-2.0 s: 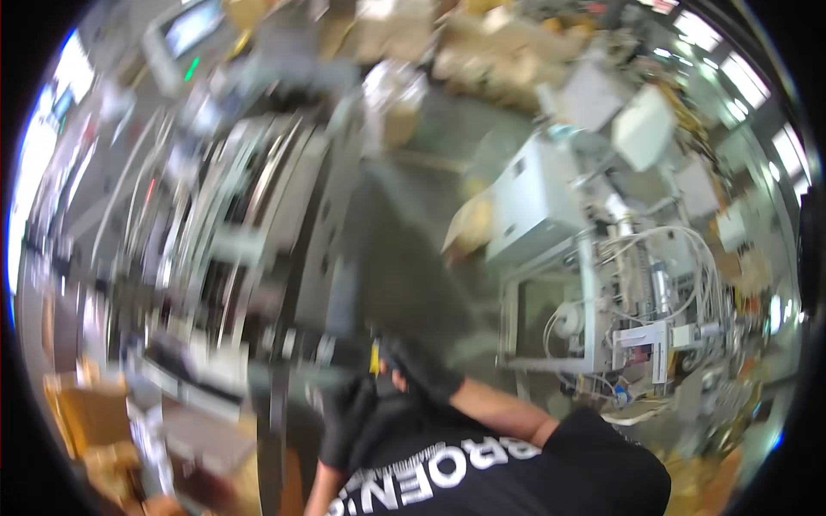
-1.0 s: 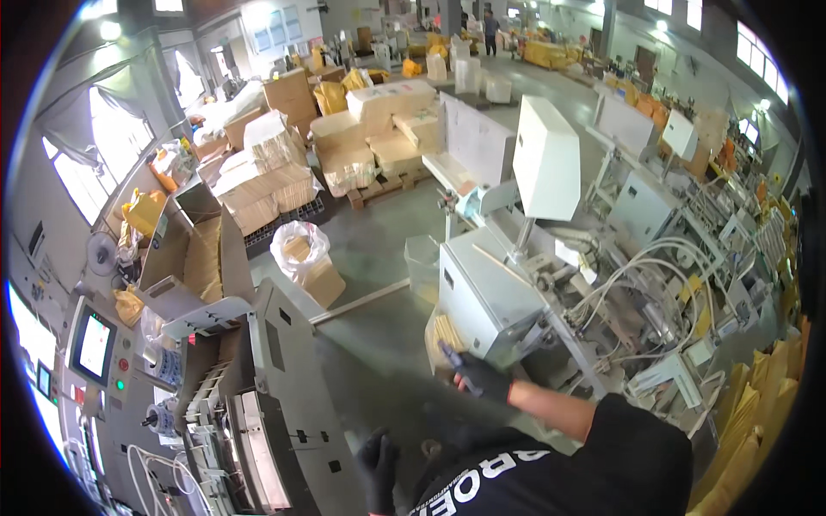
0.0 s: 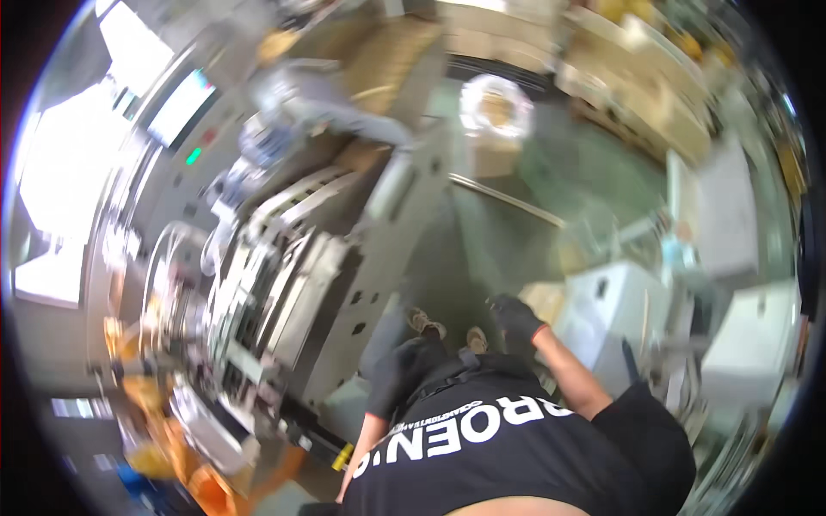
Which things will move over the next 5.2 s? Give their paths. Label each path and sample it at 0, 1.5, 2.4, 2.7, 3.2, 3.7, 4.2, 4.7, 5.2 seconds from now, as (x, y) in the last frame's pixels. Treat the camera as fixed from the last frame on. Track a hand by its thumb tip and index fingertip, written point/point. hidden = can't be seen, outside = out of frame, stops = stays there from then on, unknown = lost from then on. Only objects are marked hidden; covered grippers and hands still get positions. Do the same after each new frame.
needle-nose pliers with black handles: hidden hidden (373, 486) outside outside (267, 492) (265, 440) (270, 431) (254, 413)
left hand: (421, 355)/(419, 343) (357, 326)/(358, 332) (377, 482)/(362, 470) (374, 515)/(363, 507) outside (269, 499)/(268, 486) (203, 430)/(206, 424) (239, 393)/(246, 390) (241, 392)/(244, 390)
right hand: (494, 315)/(495, 303) (215, 191)/(218, 192) (387, 467)/(379, 476) (385, 503)/(372, 499) outside (279, 500)/(274, 492) (258, 438)/(264, 434) (270, 439)/(280, 439) (254, 421)/(261, 411)

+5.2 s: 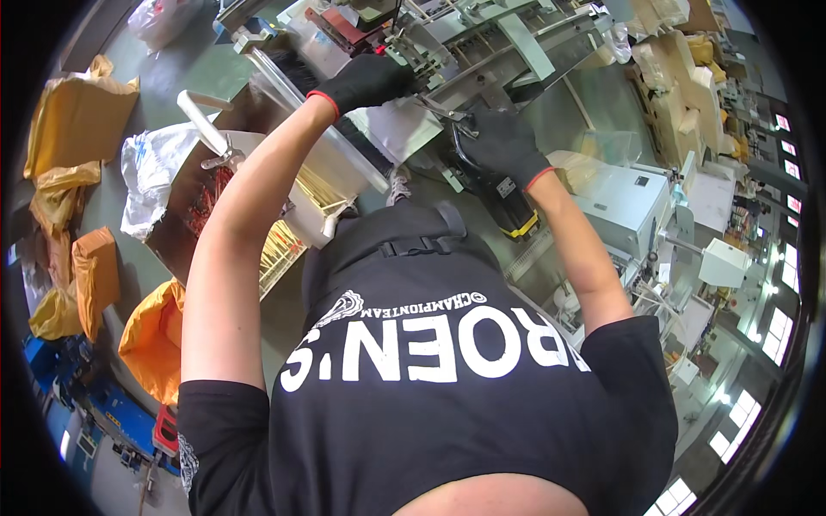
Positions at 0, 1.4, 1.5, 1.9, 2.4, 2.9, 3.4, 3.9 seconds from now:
needle-nose pliers with black handles: (456, 121) (434, 107) (433, 106) (435, 109) (431, 111) (425, 112) (434, 116) (427, 137)
left hand: (408, 87)/(402, 88) (398, 87)/(398, 86) (398, 87)/(399, 86) (399, 87)/(398, 85) (396, 88)/(398, 87) (391, 88)/(394, 85) (348, 76)/(345, 82) (292, 110)/(296, 112)
right hand: (459, 132)/(478, 120) (442, 117)/(464, 112) (440, 119)/(463, 113) (443, 117)/(465, 114) (436, 117)/(450, 114) (435, 116)/(446, 116) (445, 121)/(459, 125) (430, 145)/(444, 153)

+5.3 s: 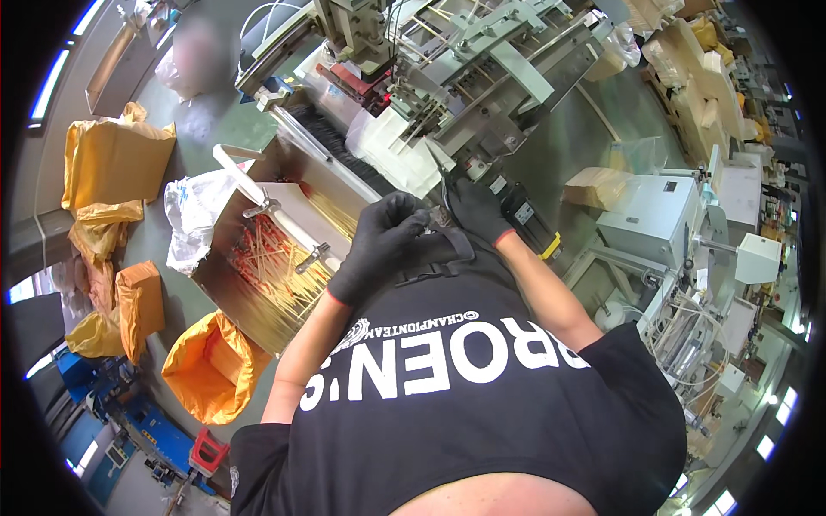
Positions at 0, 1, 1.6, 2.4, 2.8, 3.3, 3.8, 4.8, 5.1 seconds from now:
needle-nose pliers with black handles: (445, 179) (445, 180) (473, 160) (472, 145) (478, 136) (480, 133) (489, 150) (565, 258) (616, 218)
left hand: (421, 217)/(424, 216) (418, 212)/(418, 216) (433, 181)/(431, 172) (428, 172)/(429, 171) (433, 173)/(433, 166) (434, 157)/(428, 154) (411, 171)/(409, 168) (549, 285)/(550, 280) (615, 201)/(616, 202)
right hand: (447, 190)/(461, 196) (443, 188)/(450, 192) (467, 162)/(467, 155) (448, 149)/(461, 151) (451, 147)/(459, 151) (453, 148)/(461, 146) (465, 165)/(468, 161) (558, 276)/(548, 267) (624, 221)/(616, 210)

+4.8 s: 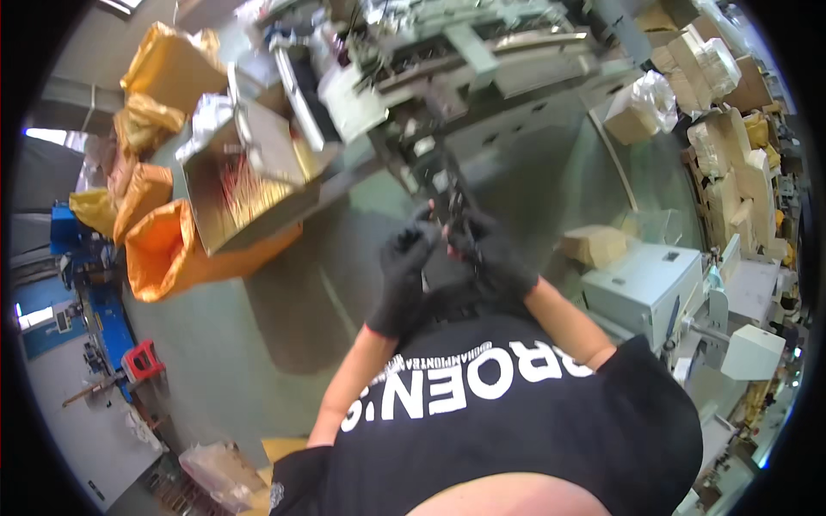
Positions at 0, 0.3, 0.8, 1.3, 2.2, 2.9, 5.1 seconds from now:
needle-nose pliers with black handles: (465, 226) (552, 209) (589, 122) (567, 63) (587, 56) (582, 79) (578, 144)
left hand: (429, 241)/(433, 237) (552, 188)/(554, 190) (581, 112)/(584, 113) (556, 47)/(560, 49) (575, 49)/(575, 47) (571, 76)/(568, 70) (607, 305)/(610, 310)
right hand: (449, 240)/(444, 232) (563, 216)/(559, 207) (599, 112)/(592, 88) outside outside outside (594, 143)/(580, 139)

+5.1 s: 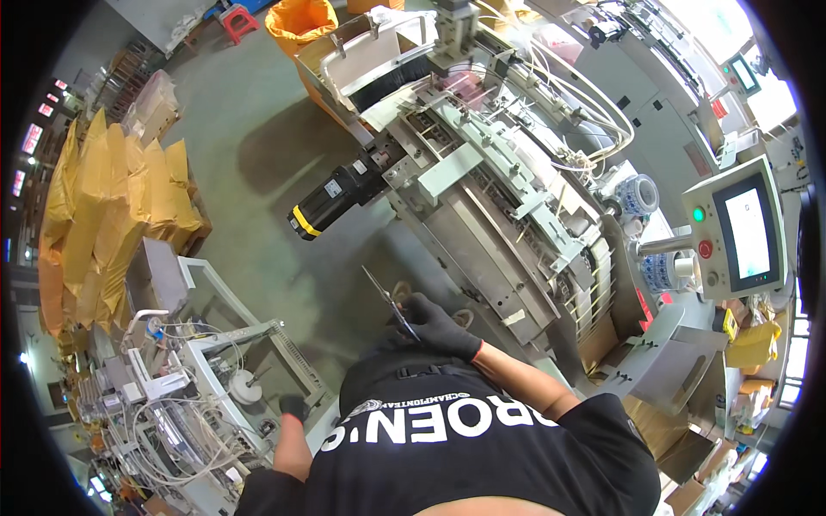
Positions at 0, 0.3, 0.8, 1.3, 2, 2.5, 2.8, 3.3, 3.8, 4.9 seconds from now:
needle-nose pliers with black handles: (392, 306) (383, 284) (308, 265) (274, 201) (307, 170) (348, 182) (347, 191) (357, 208) (359, 250) (361, 245)
left hand: (302, 402)/(299, 407) (324, 381)/(319, 377) (296, 323)/(295, 326) (278, 283)/(280, 287) (280, 145)/(290, 147) (393, 76)/(405, 82) (422, 85)/(427, 99) (424, 95)/(425, 101) stops
right hand: (399, 325)/(402, 310) (386, 307)/(391, 290) (309, 279)/(320, 268) (279, 210)/(289, 202) (296, 177)/(309, 175) (334, 184)/(337, 186) (324, 189)/(335, 195) (334, 198)/(344, 208) (358, 242)/(360, 257) (359, 235)/(361, 251)

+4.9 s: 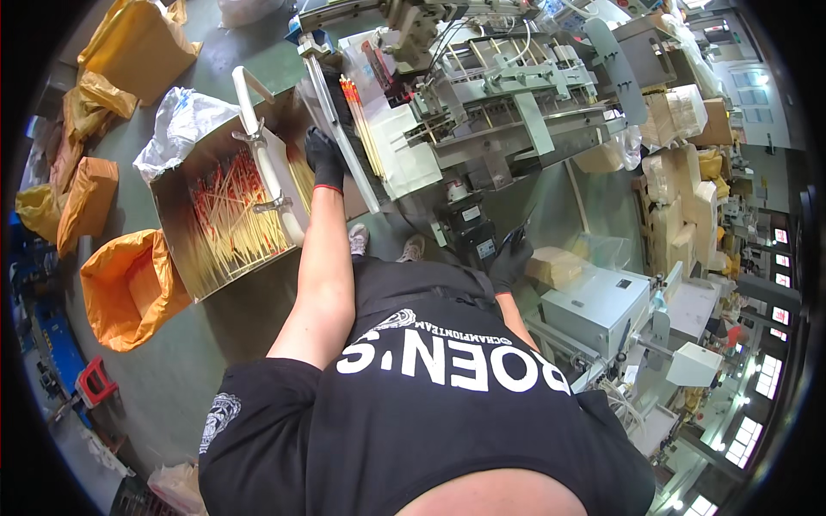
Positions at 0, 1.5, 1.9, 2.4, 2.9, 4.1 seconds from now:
bunch of chopsticks with red wrapped ends: (363, 126) (363, 126) (342, 136) (318, 147) stops

